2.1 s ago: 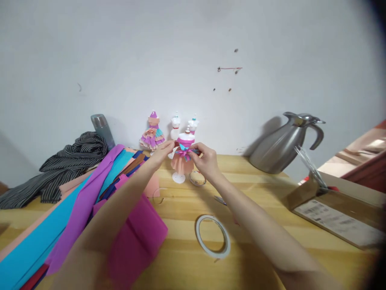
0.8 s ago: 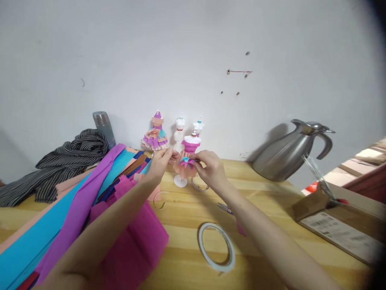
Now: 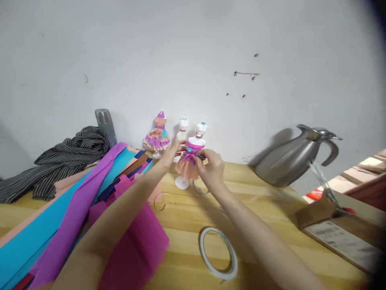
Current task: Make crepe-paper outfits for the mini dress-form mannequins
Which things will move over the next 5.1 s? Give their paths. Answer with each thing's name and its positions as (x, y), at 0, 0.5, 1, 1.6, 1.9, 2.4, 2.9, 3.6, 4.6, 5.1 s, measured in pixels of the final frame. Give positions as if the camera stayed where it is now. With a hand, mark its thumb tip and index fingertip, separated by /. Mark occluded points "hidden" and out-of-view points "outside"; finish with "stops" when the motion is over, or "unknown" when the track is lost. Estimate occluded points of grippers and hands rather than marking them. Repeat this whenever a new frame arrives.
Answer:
left hand: (178, 137)/(188, 141) (179, 137)/(189, 141) (179, 138)/(188, 141) (183, 143)/(189, 141) (186, 161)/(195, 145) (180, 140)/(194, 147) (179, 139)/(194, 143) (179, 140)/(192, 143) (194, 159)/(196, 152) (195, 159)/(196, 151)
right hand: (195, 155)/(195, 157) (198, 156)/(200, 158) (198, 154)/(200, 157) (199, 154)/(202, 156) (200, 154)/(202, 157) (200, 159)/(198, 164) (193, 156)/(195, 161) (194, 156)/(197, 161) (197, 155)/(202, 160) (207, 154)/(199, 152)

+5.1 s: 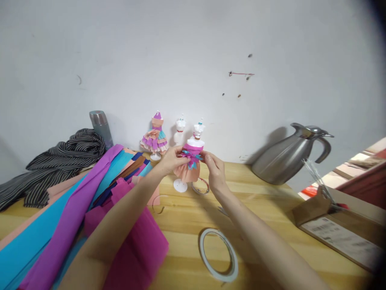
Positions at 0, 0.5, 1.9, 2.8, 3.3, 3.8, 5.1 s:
left hand: (193, 160)/(194, 152) (192, 161)/(193, 154) (191, 160)/(189, 141) (191, 159)/(192, 141) (192, 161)/(193, 145) (189, 160)/(193, 148) (189, 159)/(192, 149)
right hand: (205, 155)/(197, 153) (206, 154)/(197, 154) (193, 157)/(192, 151) (191, 157)/(192, 150) (192, 157)/(193, 149) (193, 156)/(193, 150) (189, 157)/(192, 151)

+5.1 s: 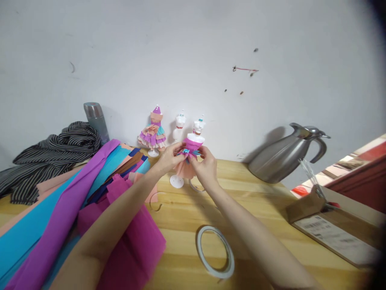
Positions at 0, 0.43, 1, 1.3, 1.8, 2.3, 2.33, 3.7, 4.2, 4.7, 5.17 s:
left hand: (190, 156)/(193, 146) (189, 155)/(192, 148) (190, 158)/(193, 145) (190, 156)/(193, 146) (189, 156)/(193, 149) (189, 155)/(193, 149) (188, 155)/(193, 149) (192, 156)/(193, 151) (190, 154)/(194, 149) (189, 161)/(193, 149) (187, 164)/(190, 147)
right hand: (189, 154)/(192, 148) (189, 154)/(191, 150) (191, 155)/(191, 150) (190, 155)/(191, 150) (190, 154)/(192, 149) (190, 153)/(190, 149) (190, 153)/(190, 149) (190, 152)/(191, 148) (191, 152)/(191, 148) (189, 155)/(190, 150) (190, 163)/(194, 149)

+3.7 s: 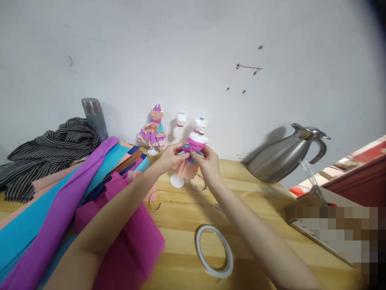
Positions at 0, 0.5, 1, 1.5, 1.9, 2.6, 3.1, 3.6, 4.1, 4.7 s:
left hand: (193, 155)/(193, 149) (191, 153)/(195, 148) (189, 159)/(193, 148) (188, 163)/(190, 146) (185, 152)/(184, 141) (187, 149)/(191, 149) (183, 147)/(187, 148) (185, 150)/(188, 148) (182, 148)/(183, 149) (170, 158)/(163, 170)
right hand: (191, 151)/(191, 146) (192, 151)/(192, 146) (190, 154)/(190, 148) (190, 161)/(194, 147) (206, 177)/(204, 169) (220, 197)/(215, 191) (189, 147)/(188, 149) (194, 151)/(191, 151) (201, 150)/(197, 153) (217, 194)/(208, 184)

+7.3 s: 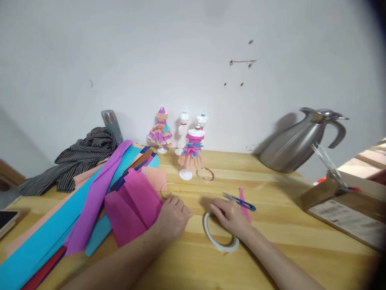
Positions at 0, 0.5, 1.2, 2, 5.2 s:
folded magenta crepe-paper sheet: (133, 207) (133, 207) (133, 207) (133, 207) (134, 166)
thin curled strip of tape backing: (163, 188) (163, 188) (172, 190) (191, 203) hidden
left hand: (188, 211)/(183, 214) (191, 213)/(188, 206) (175, 208)/(176, 210) (188, 205)/(189, 201) (144, 157)/(144, 152)
right hand: (210, 204)/(216, 215) (208, 208)/(213, 218) (205, 213)/(210, 221) (203, 213)/(207, 220) unknown

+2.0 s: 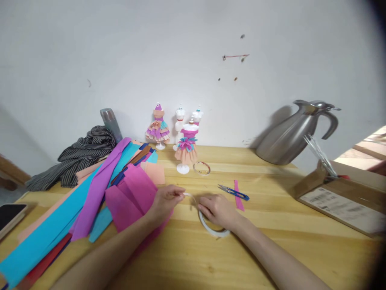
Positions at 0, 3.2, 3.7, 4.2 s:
folded magenta crepe-paper sheet: (134, 201) (133, 159) (125, 194) hidden
left hand: (183, 196)/(185, 193) (140, 151)/(140, 147) (133, 169)/(134, 168) unknown

